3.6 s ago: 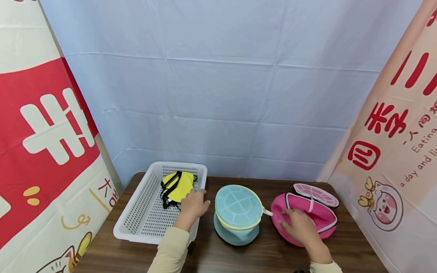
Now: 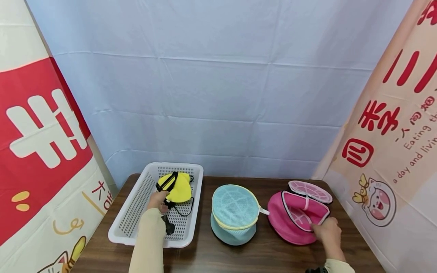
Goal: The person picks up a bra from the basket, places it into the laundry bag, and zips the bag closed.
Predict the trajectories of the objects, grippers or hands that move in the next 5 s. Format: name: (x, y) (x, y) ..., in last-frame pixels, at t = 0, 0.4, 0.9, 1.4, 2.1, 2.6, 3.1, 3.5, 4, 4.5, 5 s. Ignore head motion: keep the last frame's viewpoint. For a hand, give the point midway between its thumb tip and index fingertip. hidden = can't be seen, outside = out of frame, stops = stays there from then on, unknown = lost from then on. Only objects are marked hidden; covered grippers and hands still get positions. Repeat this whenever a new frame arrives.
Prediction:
yellow bra with black straps: (176, 187) (176, 187) (177, 187) (177, 188) (179, 189) (180, 190) (178, 190) (178, 191) (177, 195) (176, 199) (178, 196)
right hand: (325, 224) (323, 223) (323, 223) (322, 223) (321, 218) (323, 219) (323, 215) (320, 216) stops

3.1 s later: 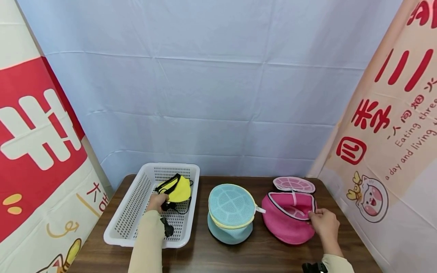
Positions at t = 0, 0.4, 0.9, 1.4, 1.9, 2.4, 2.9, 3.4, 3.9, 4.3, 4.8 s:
yellow bra with black straps: (175, 191) (174, 191) (174, 195) (172, 199) (175, 196) (178, 192) (181, 187) (184, 178) (196, 173) (206, 173) (221, 174)

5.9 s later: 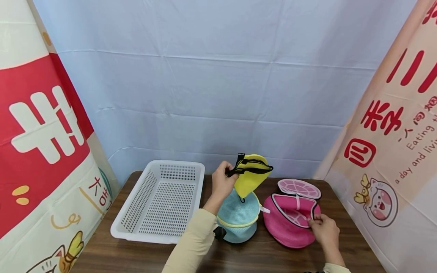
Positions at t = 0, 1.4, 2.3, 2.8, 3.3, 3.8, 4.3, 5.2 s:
yellow bra with black straps: (252, 173) (278, 173) (287, 183) (290, 196) (290, 201) (291, 202) (290, 205) (292, 209)
pink mesh laundry bag: (292, 217) (291, 217) (290, 220) (290, 222) (289, 225) (289, 228) stops
left hand: (241, 173) (265, 177) (276, 187) (280, 195) (282, 196) (282, 197) (283, 197) (286, 206)
right hand: (316, 218) (314, 218) (313, 219) (311, 218) (312, 216) (313, 216) (313, 217) (309, 213)

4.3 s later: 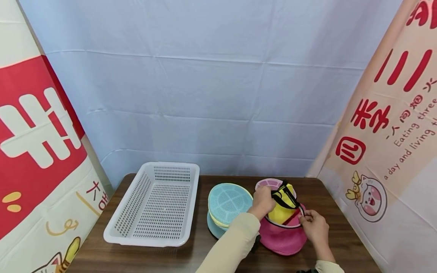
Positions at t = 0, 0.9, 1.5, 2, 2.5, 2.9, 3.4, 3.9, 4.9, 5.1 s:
yellow bra with black straps: (284, 203) (286, 207) (288, 213) (288, 213) (289, 213) (290, 213) (285, 213) (291, 214) (284, 217) (284, 217)
pink mesh laundry bag: (283, 227) (282, 226) (281, 224) (279, 219) (279, 218) (279, 219) stops
left hand: (277, 196) (281, 204) (286, 221) unknown

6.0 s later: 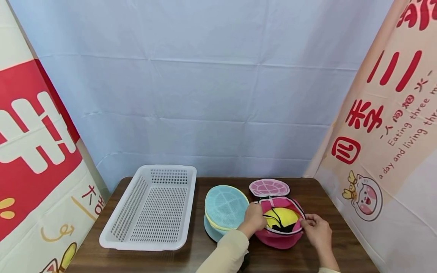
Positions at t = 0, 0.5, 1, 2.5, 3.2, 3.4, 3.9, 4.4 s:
left hand: (267, 219) (267, 217) (264, 216) (268, 208) (273, 208) stops
right hand: (308, 218) (308, 219) (308, 216) (279, 214) (281, 219) (282, 220) (282, 222) (286, 213)

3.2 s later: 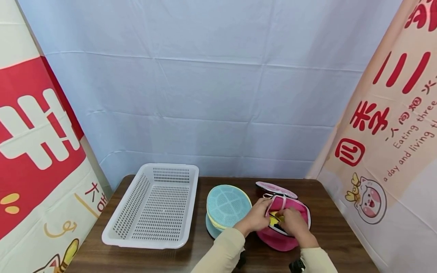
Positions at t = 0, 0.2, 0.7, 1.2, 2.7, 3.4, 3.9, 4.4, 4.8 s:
right hand: (283, 220) (284, 221) (284, 223) (288, 214) (300, 195) unknown

